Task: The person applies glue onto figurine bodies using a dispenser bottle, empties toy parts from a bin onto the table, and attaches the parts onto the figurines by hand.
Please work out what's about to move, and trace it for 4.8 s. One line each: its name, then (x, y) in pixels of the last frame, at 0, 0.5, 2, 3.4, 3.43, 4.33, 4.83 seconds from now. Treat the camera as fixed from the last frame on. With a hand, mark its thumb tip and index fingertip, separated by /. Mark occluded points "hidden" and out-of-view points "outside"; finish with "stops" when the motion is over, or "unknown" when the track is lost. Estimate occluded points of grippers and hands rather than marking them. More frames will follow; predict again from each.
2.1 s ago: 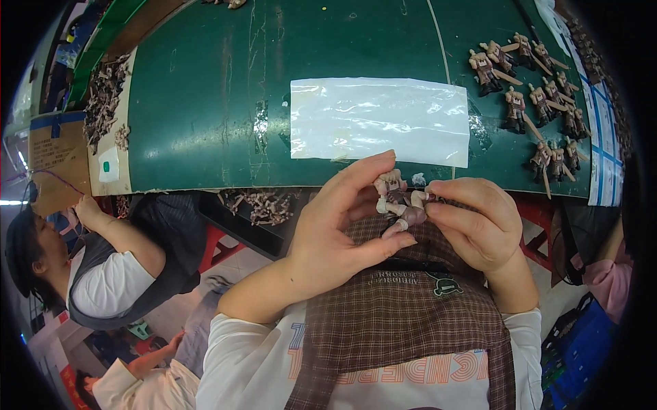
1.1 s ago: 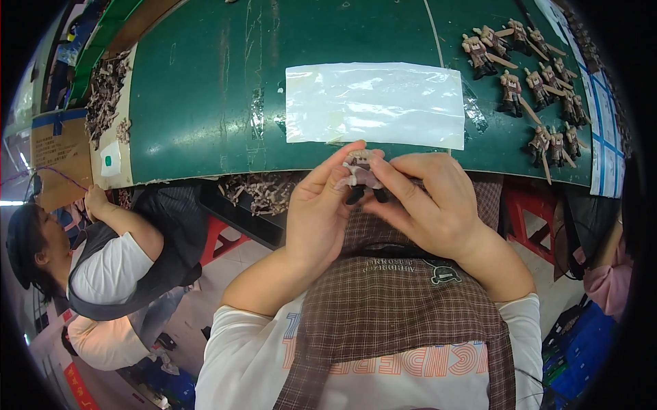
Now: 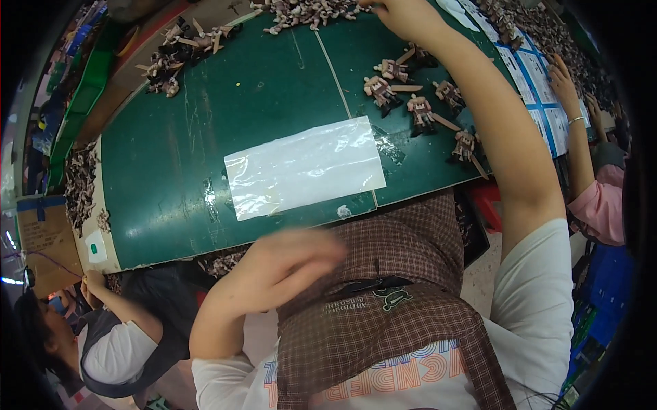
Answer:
headless figurine body with sword: (381, 92) (384, 91) (283, 243) (317, 234) (317, 234) (297, 225) (319, 248)
small brown and beige toy limb part: hidden (379, 15) (279, 154) (334, 251) (334, 251) (310, 237) (318, 247)
left hand: (326, 269)/(335, 251) (386, 110)/(370, 74) (302, 269)/(286, 211) (335, 277)/(311, 206) (335, 277)/(310, 206) (285, 231)/(293, 196) (306, 246)/(322, 222)
right hand: (373, 10)/(369, 4) (389, 23)/(391, 13) (302, 155)/(308, 151) (367, 254)/(353, 237) (366, 254)/(353, 238) (337, 245)/(310, 219) (337, 263)/(324, 232)

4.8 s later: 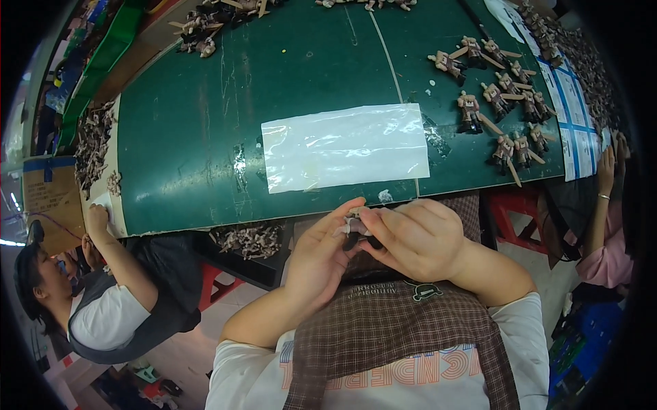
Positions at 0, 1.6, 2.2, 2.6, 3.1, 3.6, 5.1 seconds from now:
headless figurine body with sword: (448, 65) hidden (331, 215) (320, 237) (308, 228) (320, 207) (369, 205)
small brown and beige toy limb part: hidden (490, 49) (375, 102) (321, 128) (317, 129) (338, 126) (373, 222)
left hand: (343, 226)/(359, 202) (453, 76)/(425, 43) (331, 250)/(334, 185) (324, 266)/(324, 210) (320, 261)/(321, 195) (337, 241)/(316, 176) (351, 215)/(359, 175)
right hand: (373, 247)/(370, 212) (482, 26)/(473, 29) (398, 112)/(387, 107) (350, 133)/(347, 125) (343, 137)/(344, 132) (368, 145)/(363, 136) (406, 228)/(398, 212)

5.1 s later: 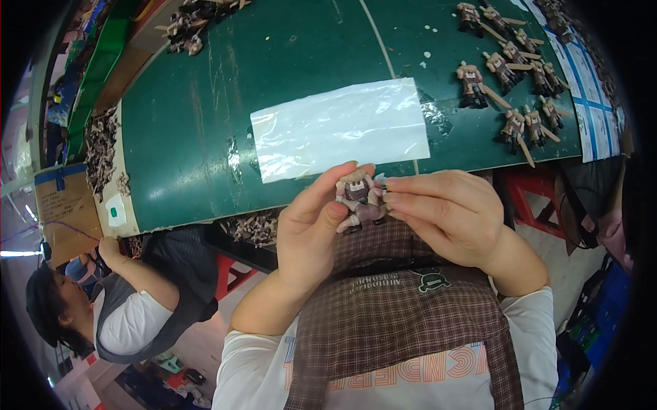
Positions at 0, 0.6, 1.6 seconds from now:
headless figurine body with sword: (357, 195) (387, 217) hidden
small brown and beige toy limb part: (366, 212) (388, 219) hidden
left hand: (341, 205)/(352, 161) (375, 219)/(379, 183) (408, 191)/(415, 148)
right hand: (404, 218)/(392, 202) (409, 227)/(409, 209) outside

